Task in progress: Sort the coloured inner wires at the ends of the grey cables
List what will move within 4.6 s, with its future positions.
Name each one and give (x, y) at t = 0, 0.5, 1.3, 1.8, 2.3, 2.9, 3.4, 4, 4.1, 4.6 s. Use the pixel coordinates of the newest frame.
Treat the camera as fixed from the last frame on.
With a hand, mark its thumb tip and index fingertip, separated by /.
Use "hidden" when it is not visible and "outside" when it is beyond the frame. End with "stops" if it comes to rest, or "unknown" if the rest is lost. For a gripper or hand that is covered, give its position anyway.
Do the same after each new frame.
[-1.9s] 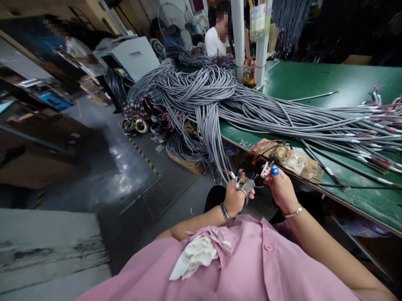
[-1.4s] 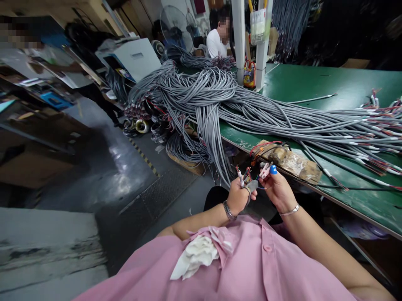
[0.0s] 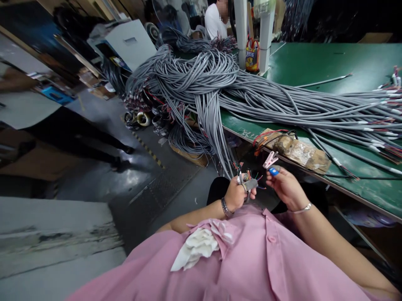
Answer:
grey cable with coloured inner wires: (242, 180) (244, 182) (243, 181) (242, 182) (243, 183) (239, 176) (244, 170) (244, 178) stops
left hand: (256, 180)/(253, 186) (259, 185)/(254, 188) (258, 182)/(254, 186) (256, 182)/(252, 186) (259, 184)/(255, 190) (255, 174)/(254, 178) (261, 171)/(257, 175) (260, 179)/(256, 185) (261, 180)/(256, 186) (258, 176)/(254, 182)
right hand: (269, 173)/(270, 173) (258, 182)/(260, 184) (264, 176)/(266, 180) (262, 180)/(262, 180) (260, 181)/(261, 184) (280, 160)/(268, 167) (280, 153)/(269, 157) (263, 177)/(260, 179) (261, 178)/(260, 179) (267, 177)/(265, 179)

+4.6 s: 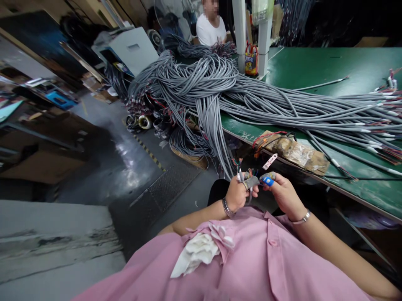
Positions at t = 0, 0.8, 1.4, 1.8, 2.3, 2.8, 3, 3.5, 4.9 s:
grey cable with coloured inner wires: (242, 178) (248, 171) (246, 172) (248, 172) (244, 183) (243, 181) (245, 181) (243, 179) (249, 186)
left hand: (257, 178)/(253, 184) (265, 174)/(259, 178) (263, 173)/(257, 179) (265, 174)/(259, 179) (260, 184)/(255, 191) (258, 181)/(256, 187) (260, 181)/(258, 188) (259, 180)/(258, 187) (264, 191)/(262, 199)
right hand: (266, 179)/(265, 181) (278, 156)/(269, 161) (277, 157)/(270, 164) (279, 156)/(269, 164) (266, 185)/(268, 188) (268, 181)/(266, 183) (265, 184)/(266, 185) (264, 185)/(263, 182) (271, 182)/(272, 183)

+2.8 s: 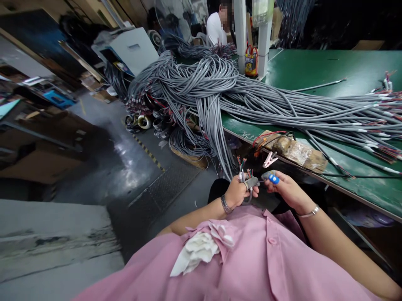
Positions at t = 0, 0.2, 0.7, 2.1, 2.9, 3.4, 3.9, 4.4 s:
grey cable with coloured inner wires: (243, 178) (245, 178) (243, 176) (248, 184) (252, 188) (241, 178) (248, 185) (244, 181)
left hand: (258, 178)/(256, 184) (260, 179)/(258, 185) (259, 177)/(258, 184) (263, 188)/(261, 196) (266, 193)/(261, 197) (255, 178)/(256, 184) (265, 188)/(262, 193) (259, 182)/(260, 189)
right hand: (268, 178)/(265, 180) (265, 181)/(265, 183) (263, 182)/(263, 179) (271, 179)/(272, 181) (263, 184)/(263, 187) (265, 179)/(266, 181) (263, 178)/(264, 181) (262, 178)/(264, 171)

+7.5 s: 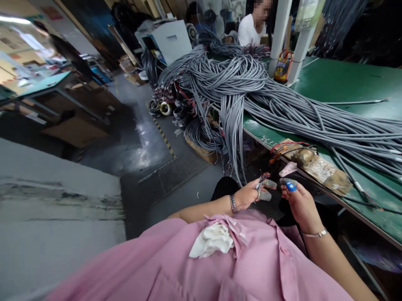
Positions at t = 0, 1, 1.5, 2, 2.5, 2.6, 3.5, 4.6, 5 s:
grey cable with coloured inner wires: (258, 186) (266, 202) (259, 190) (258, 190) (256, 183) (255, 182) (258, 188) (254, 186) (253, 185)
left hand: (273, 199)/(275, 186) (258, 186)/(261, 182) (270, 193)/(269, 195) (269, 192)/(265, 196) (271, 184)/(267, 190) (270, 182)/(267, 188) (272, 193)/(267, 196) (268, 187)/(263, 192) (268, 185)/(262, 190)
right hand: (288, 186)/(285, 182) (269, 202)/(266, 200) (264, 205)/(262, 205) (270, 187)/(270, 187) (276, 187)/(278, 190) (276, 188)/(279, 191) (274, 189)/(274, 190) (272, 189)/(273, 191) (272, 193)/(274, 197)

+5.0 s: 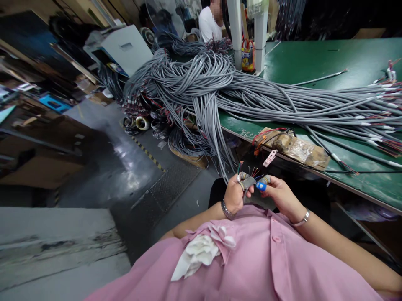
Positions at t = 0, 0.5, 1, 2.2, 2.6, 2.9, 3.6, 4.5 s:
grey cable with coloured inner wires: (240, 181) (246, 170) (247, 170) (249, 168) (248, 169) (245, 175) (248, 173) (248, 172)
left hand: (253, 178)/(250, 184) (261, 173)/(257, 175) (260, 173)/(260, 175) (261, 172)/(260, 173) (260, 173)/(259, 176) (261, 179)/(256, 181) (262, 175)/(259, 177) (263, 174)/(259, 177)
right hand: (259, 185)/(263, 188) (278, 154)/(270, 161) (279, 151)/(267, 155) (281, 150)/(269, 160) (285, 151)/(268, 161) (278, 155)/(269, 160) (279, 151)/(268, 156) (280, 153)/(267, 161)

